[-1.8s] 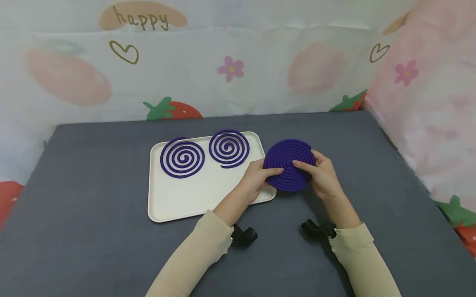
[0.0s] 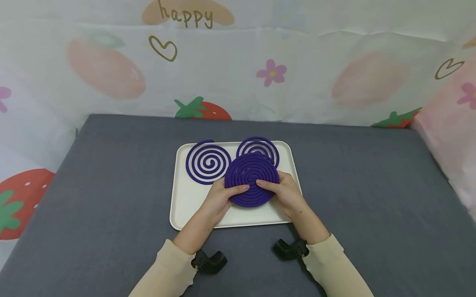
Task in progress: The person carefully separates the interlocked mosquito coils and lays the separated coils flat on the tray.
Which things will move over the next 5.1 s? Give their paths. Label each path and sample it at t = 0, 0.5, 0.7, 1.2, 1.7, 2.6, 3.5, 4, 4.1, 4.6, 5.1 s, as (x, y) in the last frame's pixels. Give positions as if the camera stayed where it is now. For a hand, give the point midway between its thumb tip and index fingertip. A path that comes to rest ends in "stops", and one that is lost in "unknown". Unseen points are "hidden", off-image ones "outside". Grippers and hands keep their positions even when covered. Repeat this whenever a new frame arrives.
interlocked pair of purple mosquito coils: (252, 180) (252, 180) (252, 181) (252, 183) (253, 185) (256, 189) (252, 181) (257, 174) (258, 171) (262, 161) (255, 168)
left hand: (244, 177) (244, 177) (244, 177) (244, 178) (247, 179) (251, 186) (242, 177) (245, 178) (245, 179) (240, 171) (233, 166)
right hand: (253, 175) (253, 175) (253, 175) (252, 177) (254, 180) (257, 182) (254, 176) (259, 172) (262, 168) (264, 166) (273, 161)

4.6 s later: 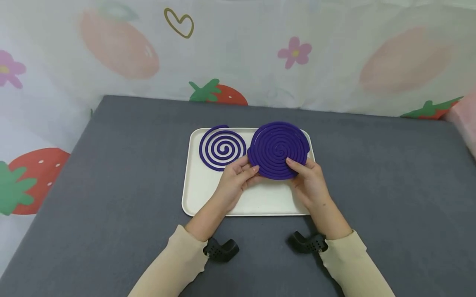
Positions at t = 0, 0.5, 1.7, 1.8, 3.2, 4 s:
interlocked pair of purple mosquito coils: (279, 151) (272, 158) (265, 165) (265, 165) (272, 176) (265, 177)
left hand: (255, 161) (248, 155) (240, 159) (240, 159) (248, 166) (241, 162)
right hand: (281, 156) (291, 150) (287, 155) (286, 156) (284, 156) (282, 159)

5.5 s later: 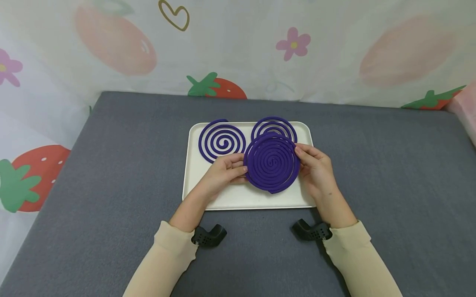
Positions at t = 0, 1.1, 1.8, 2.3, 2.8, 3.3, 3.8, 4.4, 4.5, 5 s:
interlocked pair of purple mosquito coils: (272, 163) (268, 162) (271, 157) (270, 156) (269, 155) (268, 154) (263, 149) (263, 144) stops
left hand: (247, 163) (243, 159) (248, 164) (249, 165) (248, 164) (246, 160) (239, 151) (247, 157) stops
right hand: (288, 146) (286, 149) (290, 146) (290, 146) (289, 146) (288, 147) (280, 154) stops

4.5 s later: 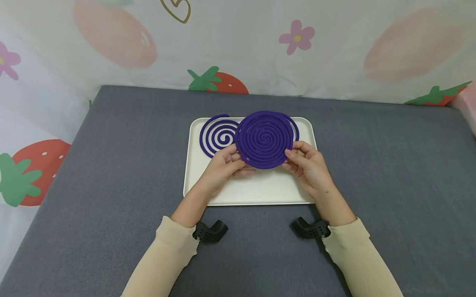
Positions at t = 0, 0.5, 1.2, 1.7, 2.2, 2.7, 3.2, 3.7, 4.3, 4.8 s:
left hand: (248, 153) (247, 152) (247, 153) (244, 147) stops

